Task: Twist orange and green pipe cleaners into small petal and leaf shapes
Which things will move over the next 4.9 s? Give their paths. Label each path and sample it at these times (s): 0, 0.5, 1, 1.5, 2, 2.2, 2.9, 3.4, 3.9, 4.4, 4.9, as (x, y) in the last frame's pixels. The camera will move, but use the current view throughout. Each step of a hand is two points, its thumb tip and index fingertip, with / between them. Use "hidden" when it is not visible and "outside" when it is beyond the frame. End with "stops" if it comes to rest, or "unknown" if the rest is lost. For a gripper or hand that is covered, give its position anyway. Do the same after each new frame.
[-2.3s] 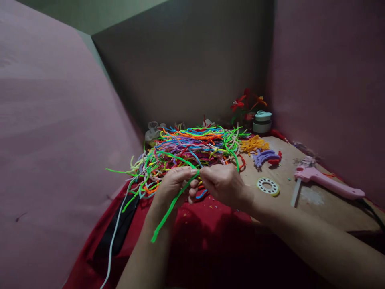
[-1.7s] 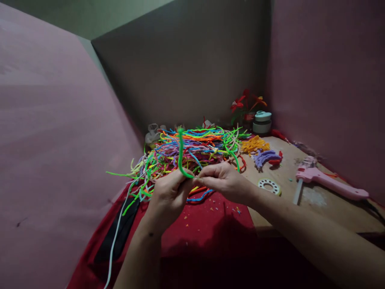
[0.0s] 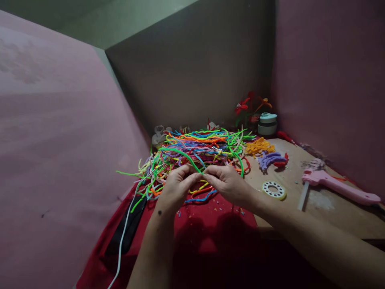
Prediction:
green pipe cleaner bunch: (197, 169) (203, 165) (200, 171) (199, 174) (201, 175) (200, 177) (202, 185) (210, 186) (209, 186) (210, 184) (211, 180)
left hand: (203, 175)/(198, 182) (204, 166)/(199, 174) (192, 162)/(185, 169) (191, 165)/(186, 172) (196, 166)/(194, 168) (193, 167)/(191, 170) (197, 173)/(191, 179) (206, 181)/(202, 184) (206, 178)/(208, 174) (208, 171)/(205, 174) (206, 166)/(202, 171)
right hand: (204, 176)/(207, 186) (207, 173)/(209, 178) (211, 184)/(210, 188) (209, 183)/(209, 186) (207, 182)/(210, 186) (207, 184)/(209, 191) (214, 179)/(210, 180) (206, 170)/(209, 172) (214, 167)/(214, 172) (213, 172)/(212, 177) (209, 177)/(212, 182)

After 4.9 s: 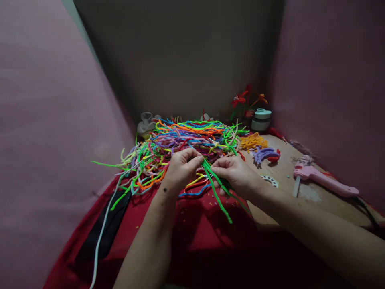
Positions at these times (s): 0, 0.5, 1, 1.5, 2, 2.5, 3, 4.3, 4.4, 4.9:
green pipe cleaner bunch: (210, 173) (212, 177) (208, 162) (208, 175) (215, 179) (203, 167) stops
left hand: (205, 158)/(200, 163) (206, 159)/(203, 164) (202, 160)/(205, 162) (204, 162)/(200, 161) (206, 161)/(202, 164) (198, 156)/(196, 160) (202, 153)/(200, 159) (206, 152)/(207, 159) (206, 150)/(205, 158) (201, 148)/(200, 155)
right hand: (208, 169)/(210, 175) (202, 168)/(203, 173) (206, 166)/(208, 174) (204, 167)/(202, 177) (205, 170)/(202, 179) (206, 173)/(205, 181) (206, 171)/(208, 179) (207, 170)/(210, 181) (207, 170)/(209, 181) (205, 174)/(208, 185)

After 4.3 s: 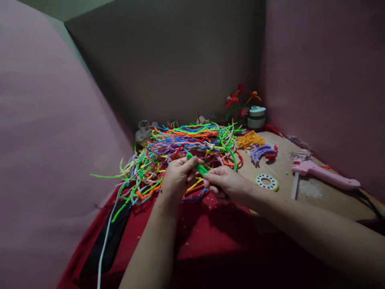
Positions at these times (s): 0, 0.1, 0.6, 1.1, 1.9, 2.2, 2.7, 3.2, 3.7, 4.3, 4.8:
green pipe cleaner bunch: (201, 169) (201, 169) (199, 170) (199, 170) (196, 162) (197, 162) (196, 165) (197, 164) (193, 160) (204, 168) (209, 172)
left hand: (199, 157)/(202, 163) (199, 155)/(200, 163) (194, 153)/(195, 160) (197, 156)/(196, 163) (211, 166)/(206, 169) (205, 161)/(200, 166) (191, 154)/(188, 161) (197, 156)/(191, 162) (205, 160)/(200, 172) (203, 170)/(207, 165) (210, 175)/(212, 178)
right hand: (202, 175)/(206, 185) (202, 175)/(205, 185) (200, 179)/(204, 190) (201, 178)/(204, 188) (200, 174)/(205, 186) (202, 174)/(203, 184) (199, 173)/(199, 181) (203, 171)/(204, 178) (204, 169)/(204, 178) (207, 171)/(208, 178) (211, 178)/(211, 183)

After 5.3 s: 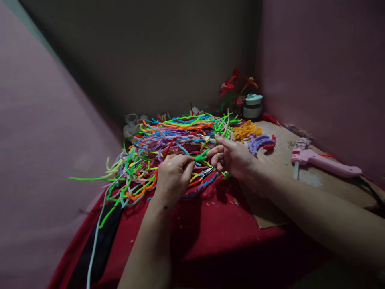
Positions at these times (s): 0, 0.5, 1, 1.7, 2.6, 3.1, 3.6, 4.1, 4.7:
green pipe cleaner bunch: (200, 158) (202, 159) (201, 156) (204, 164) (193, 143) (192, 147) (190, 161) (189, 155) (196, 165)
left hand: (195, 163)/(197, 163) (197, 164)/(200, 167) (197, 160)/(200, 160) (199, 168)/(202, 174) (189, 154)/(185, 147) (202, 158)/(199, 161) (187, 151)/(185, 156) (200, 157)/(198, 161) (197, 155)/(195, 157)
right hand: (213, 139)/(209, 155) (206, 164)/(206, 170) (205, 160)/(214, 161) (208, 161)/(207, 167) (206, 157)/(207, 163) (200, 166)/(201, 172) (199, 176)/(207, 182) (201, 172)/(208, 180) (200, 173)/(202, 180)

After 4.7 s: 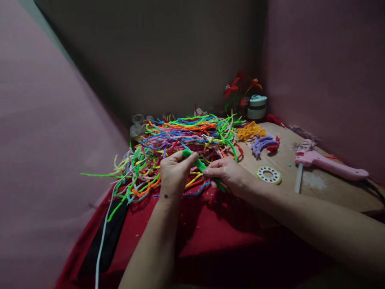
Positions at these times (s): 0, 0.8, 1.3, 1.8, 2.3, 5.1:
green pipe cleaner bunch: (199, 164) (200, 158) (212, 142) (217, 157) (218, 153) (217, 156)
left hand: (201, 154)/(198, 156) (181, 146)/(185, 146) (217, 163)/(213, 173) (216, 169)/(211, 176) (223, 165)/(217, 172) (152, 151)/(153, 152)
right hand: (203, 172)/(205, 179) (202, 167)/(203, 175) (209, 153)/(204, 154) (221, 135)/(215, 138) (193, 229)/(195, 220) (188, 210)/(193, 219)

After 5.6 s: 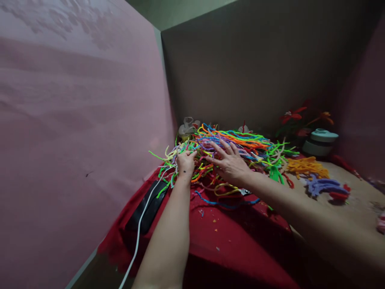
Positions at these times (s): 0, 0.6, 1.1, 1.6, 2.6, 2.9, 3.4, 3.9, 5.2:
green pipe cleaner bunch: (187, 150) (164, 139) (215, 146) (268, 153) (263, 162) (261, 164) (259, 166) (260, 167) (255, 168)
left hand: (197, 152)/(197, 154) (147, 139)/(151, 143) (200, 142)/(201, 144) (208, 141)/(204, 139) (257, 174)/(249, 167) (260, 175)/(253, 170) (252, 173)/(251, 170) (253, 173)/(249, 168) (249, 171)/(248, 169)
right hand: (217, 169)/(207, 159) (218, 172)/(207, 165) (226, 156)/(217, 152) (262, 154)/(255, 153) (254, 168)/(251, 157) (254, 170)/(253, 162) (253, 172)/(251, 166) (254, 173)/(253, 163) (249, 177)/(246, 176)

